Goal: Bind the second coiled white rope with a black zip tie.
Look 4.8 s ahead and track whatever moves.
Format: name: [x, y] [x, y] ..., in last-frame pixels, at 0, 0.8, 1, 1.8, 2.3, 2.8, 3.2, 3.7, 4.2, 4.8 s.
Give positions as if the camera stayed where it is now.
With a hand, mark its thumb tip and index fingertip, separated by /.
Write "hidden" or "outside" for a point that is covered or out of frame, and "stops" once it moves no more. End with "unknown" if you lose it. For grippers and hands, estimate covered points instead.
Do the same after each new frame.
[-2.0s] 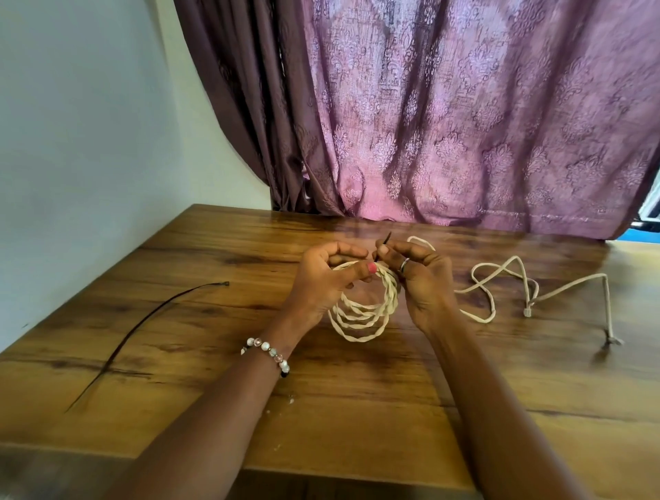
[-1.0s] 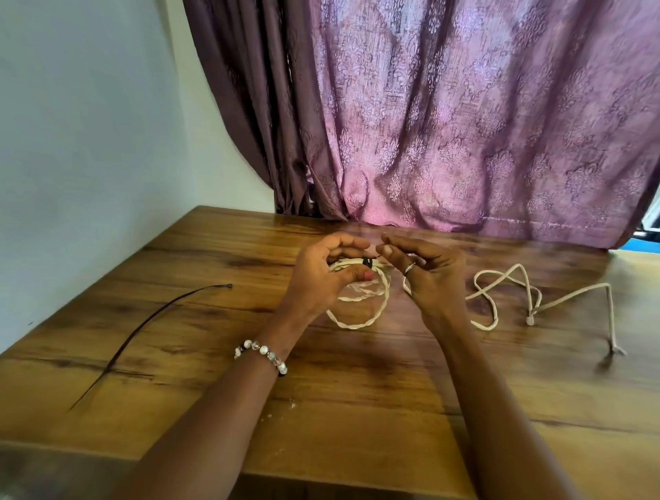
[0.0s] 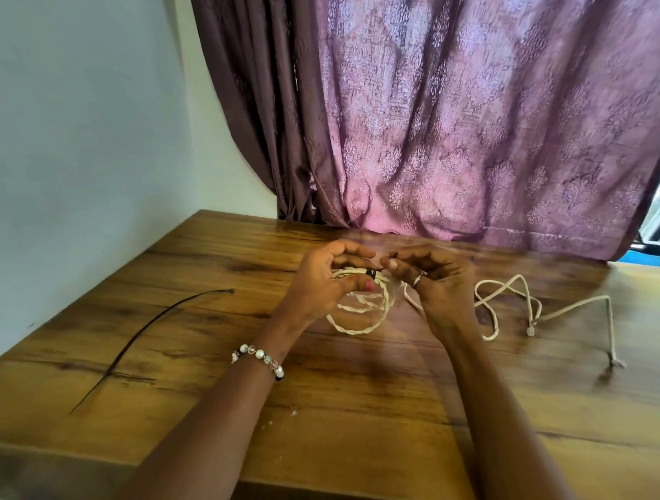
left hand: [375, 287]/[372, 256] [375, 284]/[369, 256] [377, 285]/[370, 254] [379, 291]/[371, 255] [379, 293]/[368, 250] [381, 293]/[368, 249] [381, 290]/[365, 245] [384, 300]/[373, 254] [388, 294]/[374, 243] [385, 288]/[368, 239]
right hand: [389, 265]/[394, 254] [399, 278]/[381, 265] [402, 275]/[380, 265] [406, 279]/[384, 249] [380, 275]/[387, 253] [384, 278]/[394, 256] [388, 277]/[386, 250] [382, 287]/[385, 260] [390, 273]/[389, 250] [386, 274]/[385, 251]

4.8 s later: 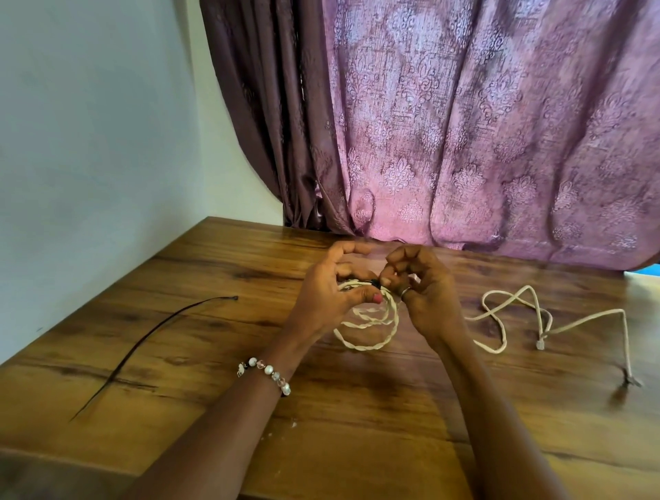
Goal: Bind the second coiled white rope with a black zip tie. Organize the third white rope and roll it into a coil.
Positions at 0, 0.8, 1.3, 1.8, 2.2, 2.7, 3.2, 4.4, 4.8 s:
coiled white rope with black zip tie: [367, 314] [356, 297] [371, 278] [397, 305] [613, 364] outside outside stops
long white rope: [517, 302] [517, 302] [517, 302] [517, 302] [517, 302] [517, 302] [517, 302] [517, 302] [381, 299]
left hand: [388, 298]/[371, 248] [351, 261]/[333, 241] [367, 275]/[366, 280] [387, 291]/[385, 297] [517, 346]/[518, 340] [552, 384]/[564, 383] [543, 370]/[553, 369] [339, 292]/[306, 266] [319, 251]/[323, 261]
right hand: [390, 284]/[389, 260] [366, 304]/[369, 267] [390, 282]/[385, 274] [410, 308]/[407, 306] [637, 373]/[641, 371] outside outside [409, 302]/[402, 288] [433, 286]/[429, 267]

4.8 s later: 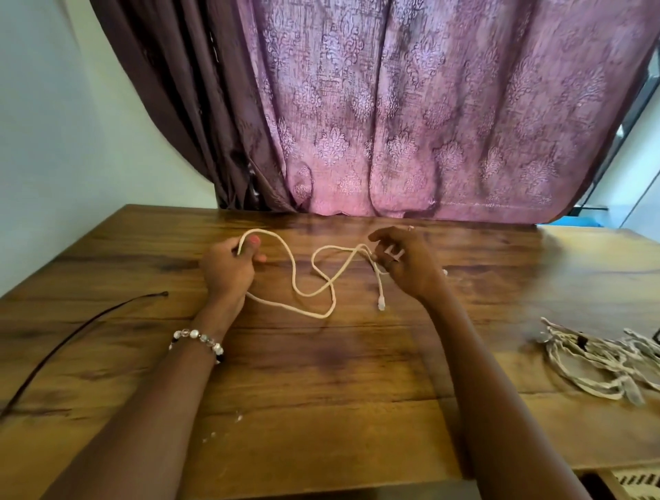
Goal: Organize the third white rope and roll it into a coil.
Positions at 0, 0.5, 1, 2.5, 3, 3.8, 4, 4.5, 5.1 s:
long white rope: [325, 276] [329, 270] [324, 267] [362, 261] [347, 294] [305, 322] [334, 343] [433, 286] [299, 271]
left hand: [255, 233]/[261, 244] [307, 242]/[304, 230] [316, 270]/[314, 263] [268, 220]/[287, 227] [314, 253]/[316, 274] [222, 205]/[235, 223] [258, 217]/[271, 234] [295, 242]/[292, 265] [276, 224]/[283, 259]
right hand: [374, 257]/[369, 238] [394, 277]/[384, 271] [364, 262]/[365, 248] [293, 286]/[291, 278] [350, 235]/[350, 241] [298, 304]/[294, 294] [311, 294]/[299, 288] [306, 280]/[295, 260] [313, 261]/[309, 245]

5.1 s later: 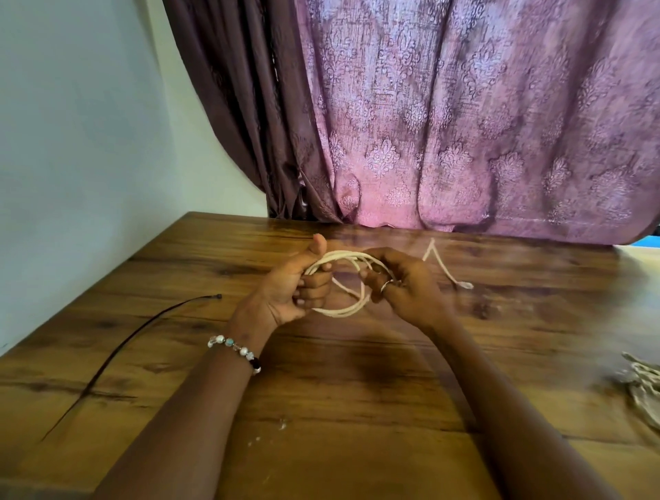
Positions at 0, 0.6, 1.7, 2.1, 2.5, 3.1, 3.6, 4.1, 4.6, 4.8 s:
long white rope: [345, 282] [356, 284] [310, 250] [338, 274] [378, 299] [367, 287] [353, 272] [334, 249] [330, 245] [327, 252]
left hand: [327, 235]/[331, 269] [340, 238]/[352, 272] [251, 214]/[271, 229] [348, 250]/[358, 253] [375, 258]/[373, 284] [345, 242]/[340, 268] [329, 233]/[320, 256] [285, 215]/[286, 234] [287, 214]/[293, 236] [291, 212]/[306, 234]
right hand: [360, 273]/[357, 257] [374, 269]/[367, 268] [402, 275]/[395, 268] [360, 284]/[351, 283] [388, 268]/[397, 250] [384, 269]/[370, 256] [386, 261]/[378, 253] [388, 260]/[379, 259] [421, 264]/[403, 223] [375, 295]/[366, 262]

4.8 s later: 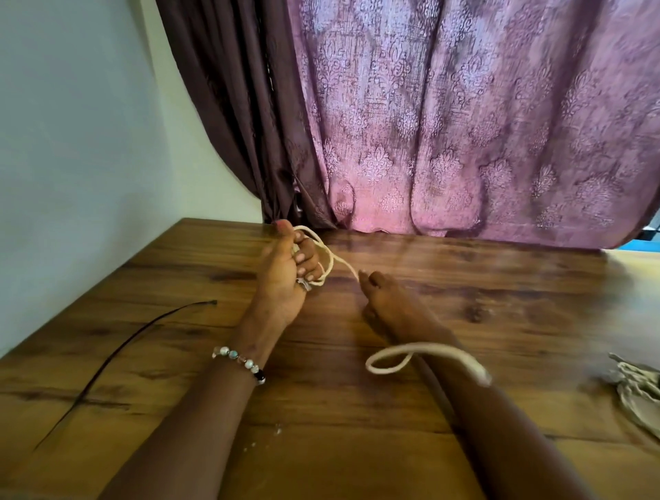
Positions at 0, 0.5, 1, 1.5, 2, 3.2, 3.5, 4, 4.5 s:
long white rope: [322, 258] [334, 261] [339, 276] [361, 296] [337, 267] [333, 266] [356, 284] [355, 286] [360, 295]
left hand: [286, 219]/[301, 240] [355, 266]/[352, 269] [319, 240]/[335, 261] [347, 256]/[360, 281] [304, 229]/[309, 248] [326, 240]/[342, 259] [330, 238]/[342, 264] [339, 243]/[340, 272] [347, 246]/[347, 284]
right hand: [369, 300]/[360, 268] [366, 293]/[358, 294] [453, 228]/[453, 240] [431, 232]/[416, 238] [445, 241]/[449, 243] [338, 279]/[351, 279] [358, 278]/[367, 247] [372, 259]/[363, 267] [399, 253]/[383, 289]

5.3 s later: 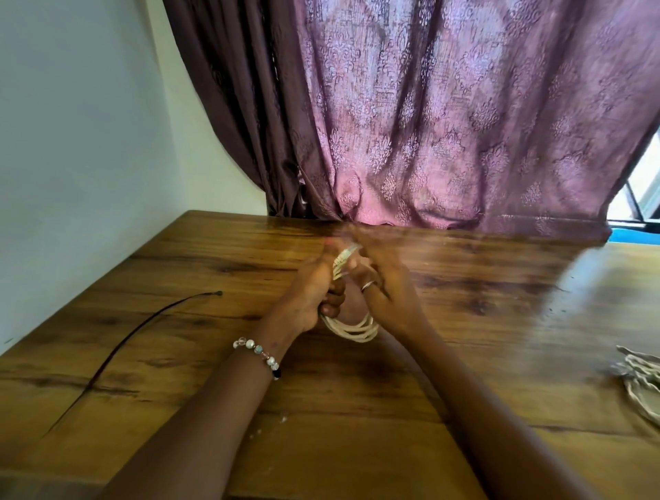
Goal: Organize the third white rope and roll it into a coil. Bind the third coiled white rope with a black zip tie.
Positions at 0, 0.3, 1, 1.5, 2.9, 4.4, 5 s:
long white rope: [350, 299] [346, 299] [353, 304] [361, 286] [354, 279] [367, 290] [348, 290]
left hand: [333, 236]/[346, 266] [336, 249]/[343, 252] [351, 245]/[358, 261] [337, 240]/[357, 248] [341, 245]/[347, 250] [361, 261]/[364, 261] [328, 240]/[339, 263]
right hand: [352, 262]/[350, 229] [344, 268]/[336, 244] [375, 268]/[357, 257] [393, 245]/[385, 244] [379, 264]/[365, 234] [383, 249]/[367, 255] [362, 248]/[352, 261]

